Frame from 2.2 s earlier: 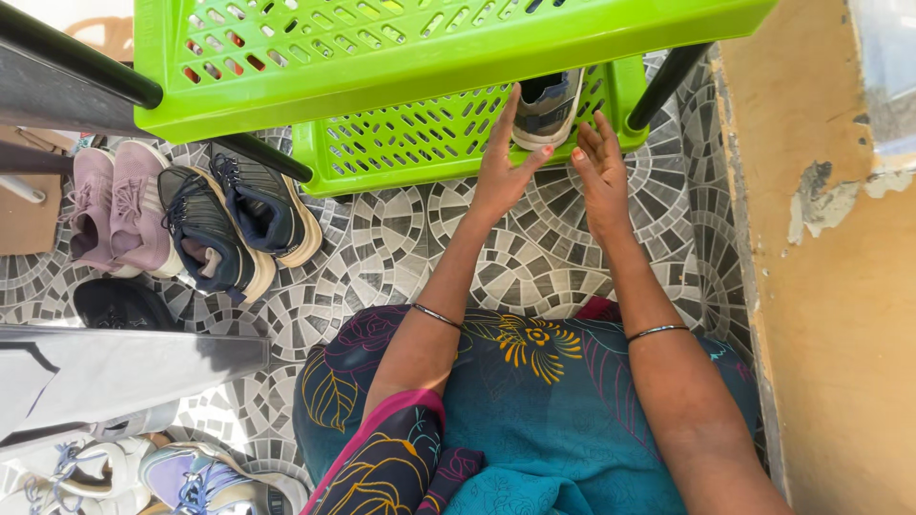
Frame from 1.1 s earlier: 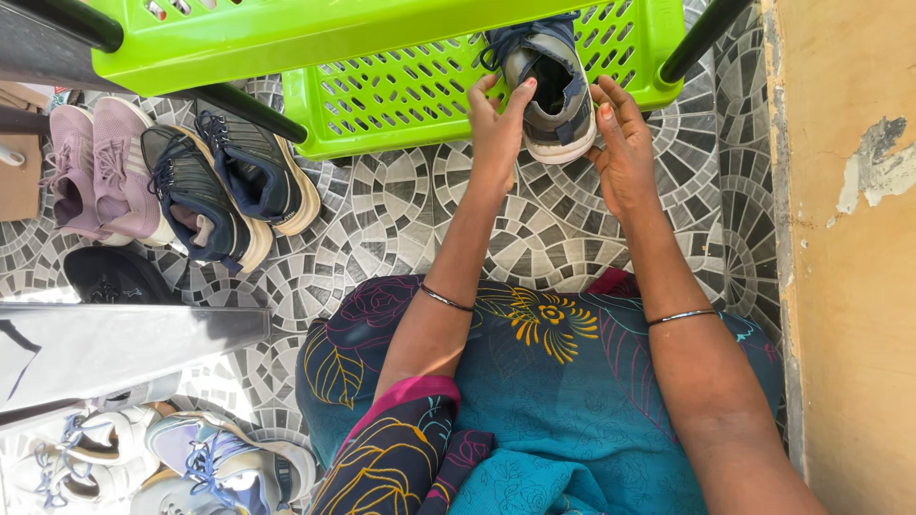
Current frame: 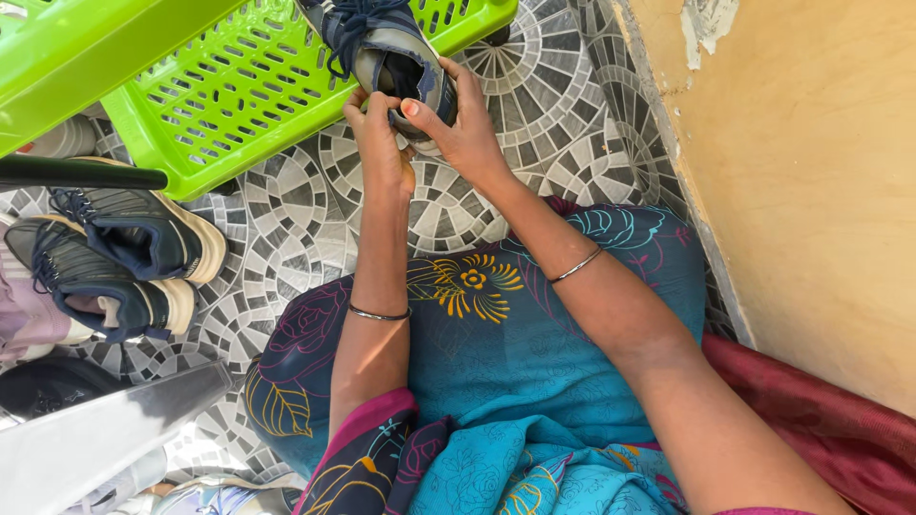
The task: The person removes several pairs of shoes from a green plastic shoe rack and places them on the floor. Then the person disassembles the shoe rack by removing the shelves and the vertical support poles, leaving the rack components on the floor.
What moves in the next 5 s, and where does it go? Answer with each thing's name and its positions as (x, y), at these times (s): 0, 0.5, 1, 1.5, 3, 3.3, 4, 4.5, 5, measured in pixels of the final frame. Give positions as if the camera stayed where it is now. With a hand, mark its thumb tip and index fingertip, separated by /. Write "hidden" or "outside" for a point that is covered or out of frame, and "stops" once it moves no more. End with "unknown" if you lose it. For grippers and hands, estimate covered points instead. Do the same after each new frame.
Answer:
navy and purple sneaker: (384, 54) (387, 58) (386, 138) (276, 462) (280, 480) stops
green plastic shoe rack: (229, 50) (229, 50) (229, 50) (229, 50) (229, 50) (229, 50) outside outside outside
left hand: (389, 98)/(370, 84) (407, 109)/(385, 79) (429, 158)/(438, 141) (334, 490)/(313, 429) (402, 306)/(332, 265) (431, 110)/(330, 54) (356, 91)/(267, 20) (278, 41)/(145, 29) (135, 102)/(60, 170)
right hand: (409, 111)/(442, 59) (419, 141)/(445, 76) (455, 169)/(445, 159) (339, 451)/(300, 409) (480, 245)/(448, 216) (555, 144)/(544, 136) outside outside outside

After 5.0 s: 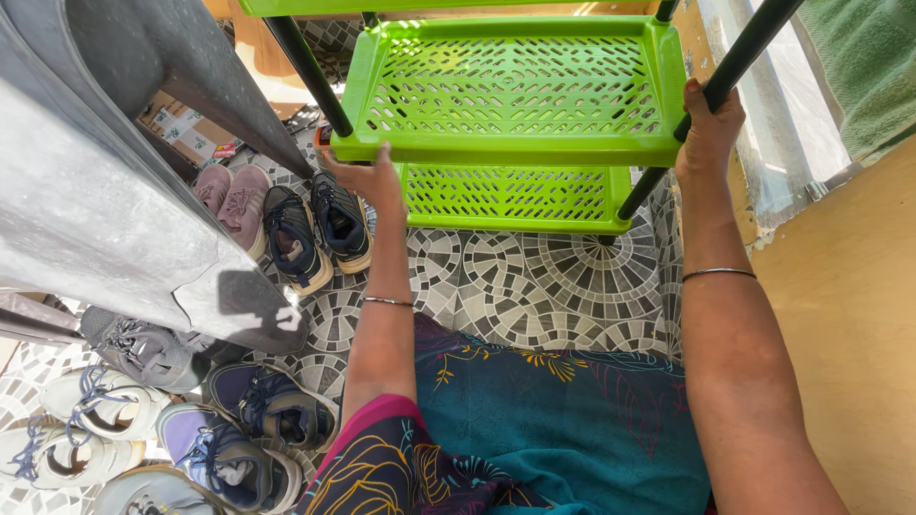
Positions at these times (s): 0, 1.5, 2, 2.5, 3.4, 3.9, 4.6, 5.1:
green plastic shoe rack: (508, 129) (494, 155) stops
black curved rack handle: hidden hidden hidden (748, 61) (383, 302) (423, 290) (563, 289) (584, 288)
green perforated shelf tray: (444, 4) outside stops
left hand: (388, 144)/(327, 151) (697, 12)/outside (699, 3)/outside (687, 109)/(667, 33) (432, 323)/(439, 318) (458, 296)/(463, 295) (573, 316)/(565, 303) (586, 338)/(580, 322)

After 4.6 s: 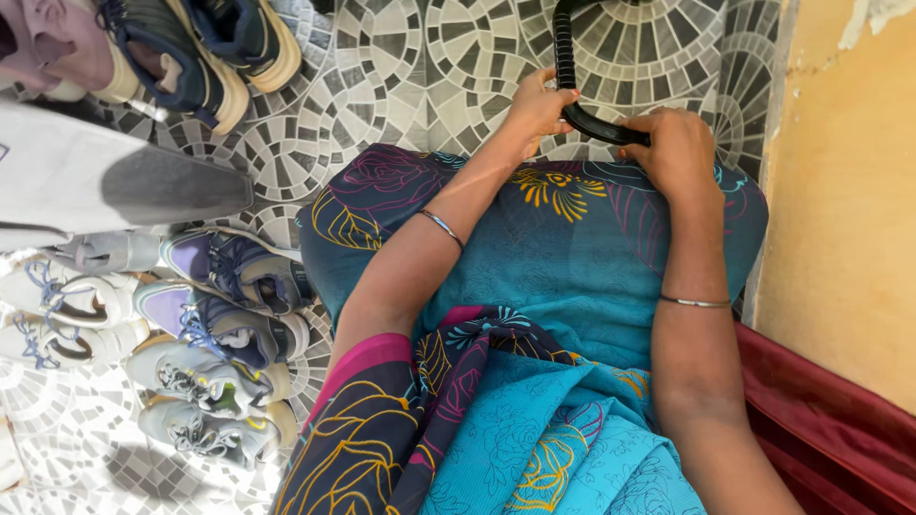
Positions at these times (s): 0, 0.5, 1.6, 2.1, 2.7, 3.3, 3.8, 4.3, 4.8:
black curved rack handle: (565, 60) (593, 44) hidden hidden hidden hidden hidden hidden hidden
black curved rack handle: hidden hidden hidden hidden hidden hidden hidden outside (590, 29)
left hand: (577, 92)/(561, 72) (597, 116)/(583, 93) outside unknown
right hand: (622, 154)/(624, 123) (645, 128)/(633, 109) (403, 39)/outside unknown

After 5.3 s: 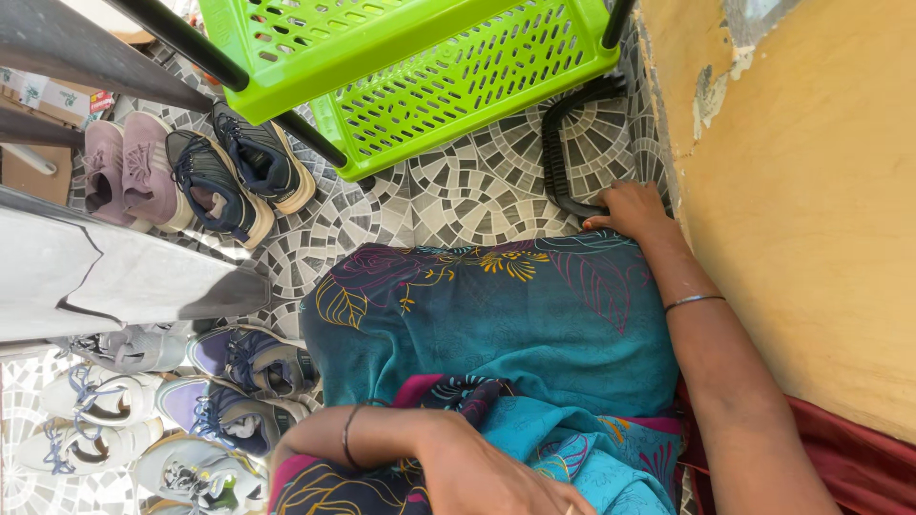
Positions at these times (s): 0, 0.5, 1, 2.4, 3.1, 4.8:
green plastic shoe rack: (429, 57) (429, 57) (429, 57) (397, 47) (422, 44) (383, 43)
black curved rack handle: (558, 160) (534, 258) stops
left hand: outside (518, 438)/(562, 373) outside outside (46, 5)/(16, 0) (48, 11)/(27, 8)
right hand: (585, 226)/(607, 207) (593, 167)/(600, 145) (533, 54)/outside outside (112, 96)/outside unknown

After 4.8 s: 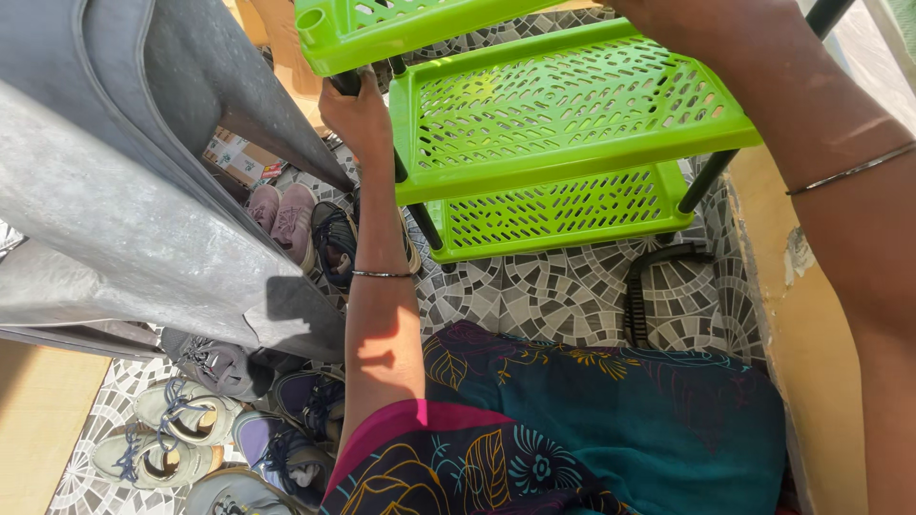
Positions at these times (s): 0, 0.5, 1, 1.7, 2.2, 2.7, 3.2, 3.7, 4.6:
green plastic shoe rack: (558, 129) (576, 124) (576, 125) (560, 190) (564, 210) (535, 158) (407, 207) (523, 165) (523, 165)
green perforated shelf tray: (444, 14) (441, 14) (526, 10) (570, 74) (575, 93) (705, 78) (594, 105) (653, 78) (674, 197)
left hand: (365, 64)/(353, 60) (361, 66)/(350, 63) (386, 92)/(378, 88) (395, 158)/(394, 150) (413, 184)/(408, 174) (398, 151)/(396, 170) (374, 114)/(336, 103) (455, 128)/(415, 102) (458, 218)/(410, 201)

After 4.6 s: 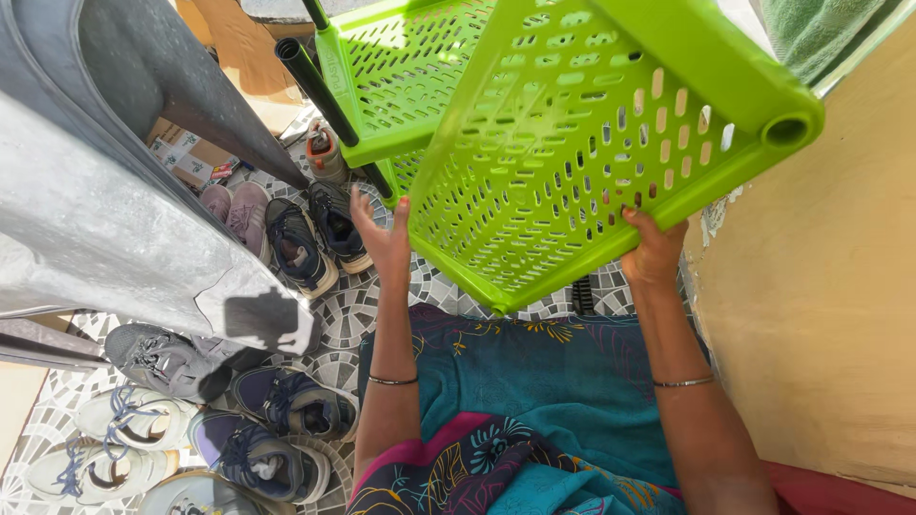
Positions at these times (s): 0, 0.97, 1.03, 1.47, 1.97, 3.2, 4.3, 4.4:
green perforated shelf tray: (587, 150) (458, 249) (459, 251) (458, 266) (436, 275) (600, 198) (528, 212) (536, 232)
black support pole: hidden hidden hidden (492, 77) (625, 76) (654, 282) (551, 281) (555, 284)
left hand: (405, 201)/(356, 189) (348, 93)/(400, 88) (349, 96)/(400, 90) (354, 114)/(402, 109) (293, 151)/(335, 152) (546, 89)/(514, 61) (484, 276)/(491, 260) (478, 271)/(484, 260)

